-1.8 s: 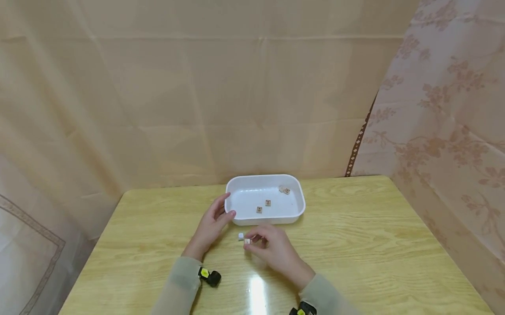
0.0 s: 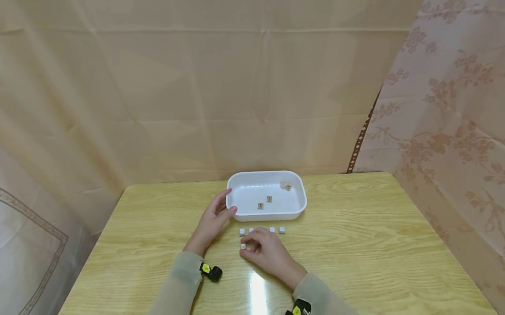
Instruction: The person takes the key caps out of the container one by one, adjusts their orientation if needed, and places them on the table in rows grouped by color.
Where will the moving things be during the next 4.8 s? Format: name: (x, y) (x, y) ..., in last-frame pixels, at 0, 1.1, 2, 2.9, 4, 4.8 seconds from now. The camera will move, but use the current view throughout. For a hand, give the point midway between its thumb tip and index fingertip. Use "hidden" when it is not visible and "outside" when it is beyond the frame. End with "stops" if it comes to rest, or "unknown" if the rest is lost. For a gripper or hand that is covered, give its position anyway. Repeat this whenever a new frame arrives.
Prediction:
beige key cap: (260, 206) (260, 206) (261, 202) (259, 195) (260, 189) (267, 189)
right hand: (241, 248) (260, 197) (258, 203) (258, 197) (257, 191) (265, 191)

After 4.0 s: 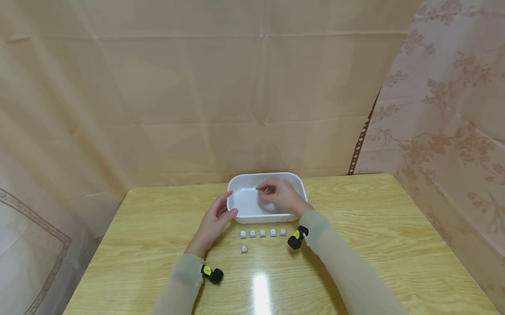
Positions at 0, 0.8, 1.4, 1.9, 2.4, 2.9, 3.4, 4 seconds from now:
beige key cap: (260, 192) (267, 192) (270, 209) (271, 217) (266, 234) (258, 245) (255, 248) (254, 249)
right hand: (258, 193) (265, 193) (268, 212) (269, 217) (266, 235) (257, 247) (253, 249) (252, 250)

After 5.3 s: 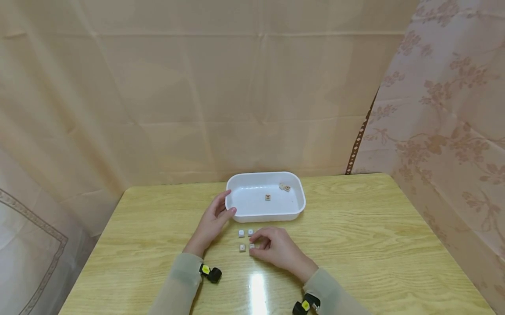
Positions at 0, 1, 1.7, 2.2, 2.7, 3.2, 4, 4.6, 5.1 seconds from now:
beige key cap: (267, 197) (267, 197) (267, 196) (267, 196) (266, 197) (265, 196) (265, 188) stops
right hand: (250, 247) (267, 205) (265, 193) (265, 197) (264, 200) (263, 199) (263, 189) stops

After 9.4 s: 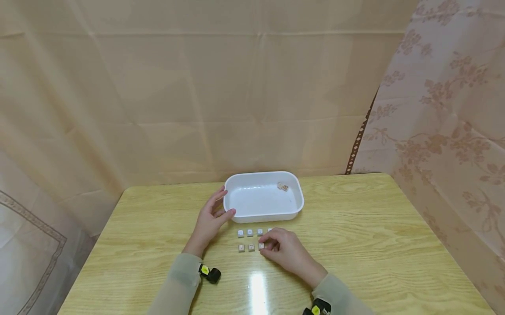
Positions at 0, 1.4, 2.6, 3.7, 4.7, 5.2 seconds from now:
beige key cap: (281, 186) (281, 186) hidden (273, 187) (264, 191) (263, 194)
right hand: (261, 247) (268, 239) (272, 185) (272, 189) (263, 194) (262, 196)

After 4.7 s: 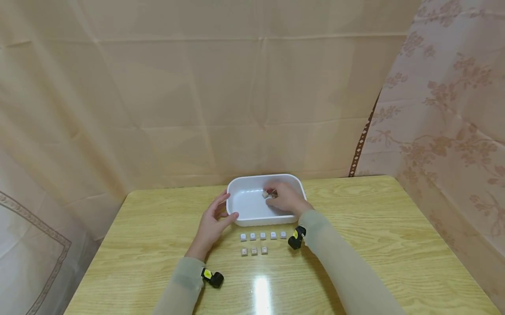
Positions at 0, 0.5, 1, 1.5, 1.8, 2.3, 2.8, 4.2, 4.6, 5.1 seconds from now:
beige key cap: (266, 194) (265, 197) (265, 200) (266, 199) (265, 199) (264, 195) (264, 194) (275, 203) (275, 219) (276, 229)
right hand: (266, 197) (264, 199) (263, 203) (264, 202) (264, 201) (264, 197) (263, 197) (274, 206) (275, 221) (274, 231)

